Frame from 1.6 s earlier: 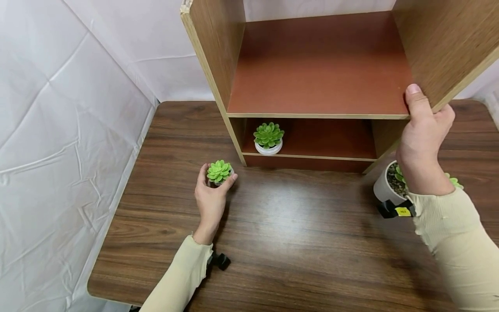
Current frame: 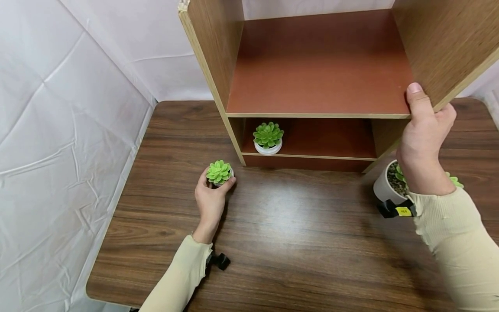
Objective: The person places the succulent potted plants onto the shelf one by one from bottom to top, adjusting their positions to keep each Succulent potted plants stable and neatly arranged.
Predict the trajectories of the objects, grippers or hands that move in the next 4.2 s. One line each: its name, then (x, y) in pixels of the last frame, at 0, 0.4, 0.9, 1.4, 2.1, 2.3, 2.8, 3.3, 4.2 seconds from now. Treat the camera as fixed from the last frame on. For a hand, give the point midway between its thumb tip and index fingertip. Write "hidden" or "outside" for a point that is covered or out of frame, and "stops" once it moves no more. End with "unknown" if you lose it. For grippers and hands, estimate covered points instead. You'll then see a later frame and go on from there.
small green succulent in white pot: (220, 174) (221, 174) (221, 174) (224, 175) (228, 176) (229, 177) (234, 178) (242, 178) (252, 176)

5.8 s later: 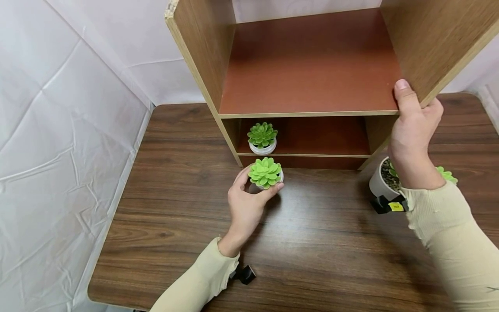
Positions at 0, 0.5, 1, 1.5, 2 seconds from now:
small green succulent in white pot: (266, 174) (273, 172) (278, 172) (282, 170) (285, 168)
left hand: (275, 172) (281, 171) (285, 170) (290, 169) (293, 167)

